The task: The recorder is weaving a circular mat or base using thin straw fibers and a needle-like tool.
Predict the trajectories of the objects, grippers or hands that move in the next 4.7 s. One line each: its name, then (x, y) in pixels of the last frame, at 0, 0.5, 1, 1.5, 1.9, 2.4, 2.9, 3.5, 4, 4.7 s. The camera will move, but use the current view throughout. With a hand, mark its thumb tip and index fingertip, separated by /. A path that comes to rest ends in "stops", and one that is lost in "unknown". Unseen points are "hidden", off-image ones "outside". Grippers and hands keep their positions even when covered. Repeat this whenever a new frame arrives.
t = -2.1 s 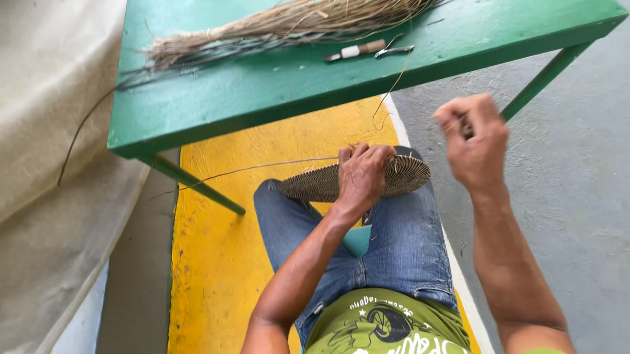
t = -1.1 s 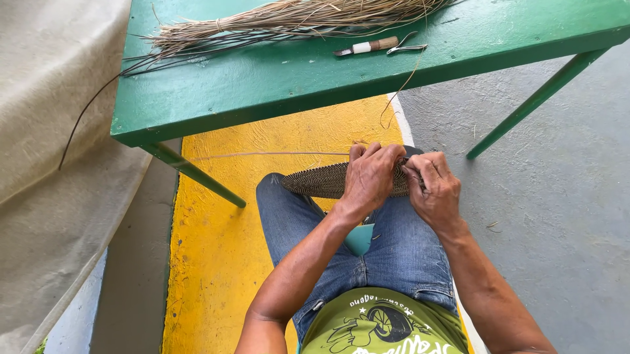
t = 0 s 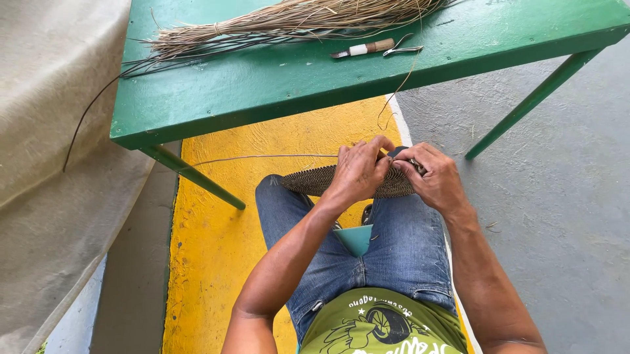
oval woven mat: (350, 181) (349, 182) (350, 183) (350, 178) (354, 176) (356, 177) (356, 178) (357, 180) (356, 182) (351, 230)
blue-handled awl: (417, 167) (416, 175) (421, 161) (435, 195) (405, 233) (393, 213) (393, 208) (391, 210) (388, 210) (379, 179)
left hand: (386, 159)/(391, 151) (384, 168)/(389, 143) (391, 171)/(393, 168) (393, 160)/(394, 159) (394, 153)/(396, 152) (396, 159)/(399, 155) (397, 163)/(401, 158) (398, 168)/(401, 161) (401, 175)/(399, 170) (379, 178)/(388, 167)
right hand: (394, 166)/(397, 159) (396, 173)/(399, 168) (400, 169)/(400, 168) (421, 165)/(422, 166) (386, 232)/(395, 220) (399, 188)/(393, 183) (397, 184)/(390, 180) (398, 186)/(391, 183) (403, 182)/(393, 180) (389, 91)/(385, 88)

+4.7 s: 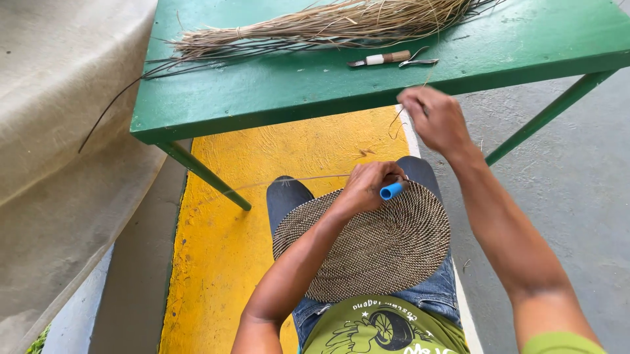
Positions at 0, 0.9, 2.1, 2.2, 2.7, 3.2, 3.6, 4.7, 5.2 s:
blue-handled awl: (393, 189) (397, 179) (391, 171) (391, 170) stops
knife with white-taped wooden handle: (379, 59) (348, 48) (367, 45) (382, 66) (450, 131) (538, 145) (435, 198) (409, 183) (400, 207)
bundle of straw fibers: (320, 27) (320, 27) (320, 27) (320, 27) (320, 27) (331, 37) (323, 37) stops
single pale straw strand: hidden hidden (330, 47) (320, 62) (362, 84) (455, 91) (361, 97) (378, 195) (367, 211)
left hand: (391, 187)/(401, 177) (397, 185)/(409, 190) (397, 178)/(402, 186) (396, 178)/(403, 183) (347, 130)/(341, 122) (256, 60)/(260, 42) (383, 151)/(385, 148) (371, 203)/(378, 209) (369, 205)/(376, 213)
right hand: (406, 101)/(402, 98) (346, 49)/(351, 50) (365, 51)/(376, 56) (373, 75)/(388, 84) (429, 133)/(425, 136) (498, 140)/(492, 146) (413, 198)/(407, 197) (386, 180)/(380, 187) (402, 208)/(393, 212)

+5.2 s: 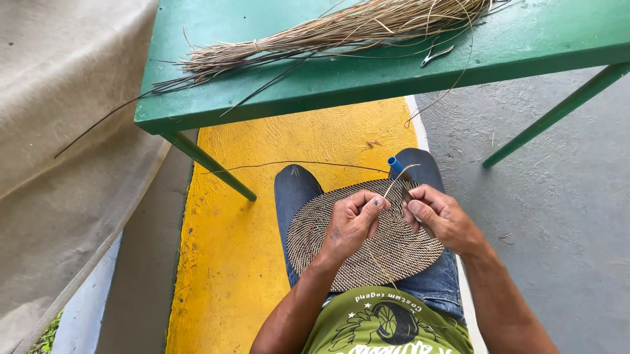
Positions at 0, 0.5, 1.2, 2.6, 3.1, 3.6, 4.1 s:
knife with white-taped wooden handle: (413, 202) (405, 203) (417, 205) (426, 209) (428, 206) (440, 132) (361, 57)
single pale straw strand: (379, 205) (378, 229) (381, 237) (383, 243) (380, 231) (357, 233) (367, 235)
left hand: (381, 199)/(389, 207) (382, 214)/(385, 228) (390, 220)/(390, 235) (391, 226)/(392, 241) (384, 214)/(385, 232) (359, 222)/(364, 240) (369, 226)/(375, 242)
right hand: (415, 202)/(405, 206) (404, 211)/(398, 202) (417, 208)/(418, 194) (426, 216)/(424, 203) (429, 212)/(415, 190) (440, 137)/(437, 134) (359, 65)/(356, 51)

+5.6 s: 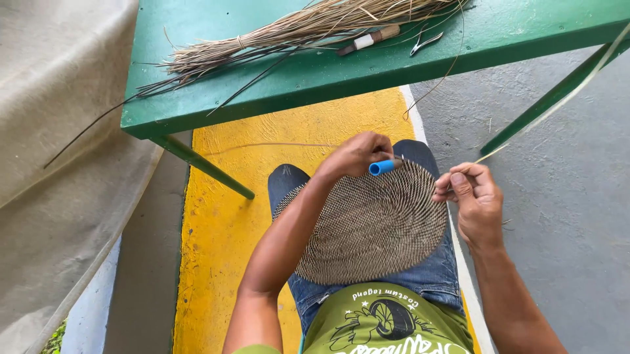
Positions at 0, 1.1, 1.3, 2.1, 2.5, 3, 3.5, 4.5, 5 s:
oval woven mat: (362, 222) (360, 185) (357, 187) (359, 193) (359, 194) (360, 195) (360, 195) (357, 185) (357, 188)
blue-handled awl: (384, 166) (402, 252) (454, 214) (453, 202) (453, 202) (451, 204) (455, 214) (481, 223) (569, 281)
single pale straw strand: (556, 106) (534, 125) (561, 109) (498, 82) (456, 77) (470, 76) (449, 81) (446, 187) (507, 240)
left hand: (395, 159)/(389, 160) (412, 171)/(410, 165) (408, 178)/(406, 171) (409, 191)/(409, 182) (409, 196)/(409, 186) (409, 197)/(410, 188) (410, 196)/(409, 188) (401, 179)/(410, 169) (405, 181)/(407, 171)
right hand: (454, 175)/(450, 172) (412, 214)/(407, 211) (454, 183)/(450, 183) (432, 172)/(431, 172) (427, 176)/(427, 177) (428, 174)/(428, 174) (424, 182)/(422, 183) (485, 189)/(481, 195) (626, 316)/(616, 322)

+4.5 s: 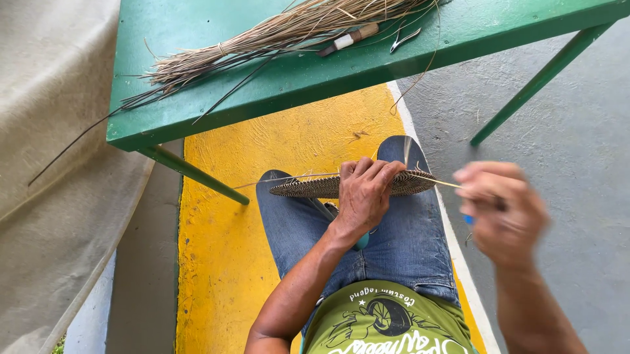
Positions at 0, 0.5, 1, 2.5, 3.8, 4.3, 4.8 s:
blue-handled awl: (472, 216) (566, 269) hidden (436, 184) (520, 152) (496, 173) (472, 194)
single pale straw strand: (438, 182) (504, 232) hidden (419, 207) (470, 134) (457, 197) (441, 271)
left hand: (395, 177)/(402, 167) (398, 178)/(400, 168) (396, 182)/(407, 170) (404, 170)/(405, 161) (411, 175)/(407, 170) (411, 185)/(411, 176) (400, 190)/(411, 179)
right hand: (477, 182)/(473, 188) (626, 301)/(616, 308) unknown

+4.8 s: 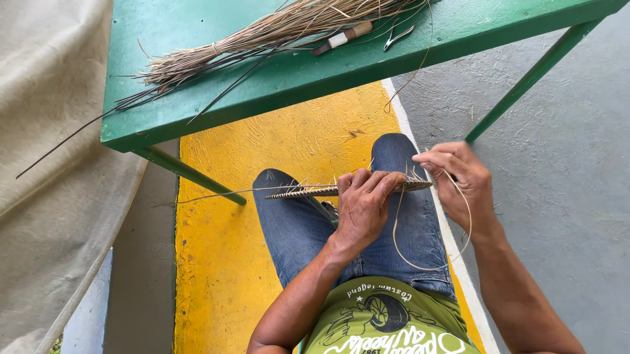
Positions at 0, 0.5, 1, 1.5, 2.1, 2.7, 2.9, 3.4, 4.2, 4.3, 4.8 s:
oval woven mat: (348, 191) (347, 189) (347, 190) (348, 191) (349, 191) (348, 187) (349, 180) (349, 179) (349, 180) (348, 176) (345, 176)
blue-handled awl: (463, 192) (439, 214) (434, 216) (435, 215) (436, 218) (440, 210) (451, 160) (433, 170) (431, 147) (437, 152) (445, 193)
single pale straw strand: (433, 268) (439, 249) (422, 198) (423, 181) (418, 174) (418, 148) (419, 106) (409, 106) (409, 83) (391, 85) (406, 165)
left hand: (393, 189)/(404, 178) (396, 188)/(404, 178) (389, 195)/(401, 177) (389, 194)/(402, 180) (387, 194)/(400, 179) (396, 180)/(396, 174) (391, 162)/(397, 154) (391, 161)/(398, 151) (389, 166)/(408, 150) (386, 158)/(404, 144) (387, 152)/(403, 137)
right hand: (424, 162)/(421, 154) (419, 170)/(422, 163) (407, 170)/(410, 169) (410, 169)/(414, 171) (406, 173)/(410, 175) (404, 169)/(404, 167) (418, 154)/(418, 146) (407, 159)/(411, 154) (404, 142)/(407, 137) (410, 143)/(415, 139) (416, 169)/(417, 168)

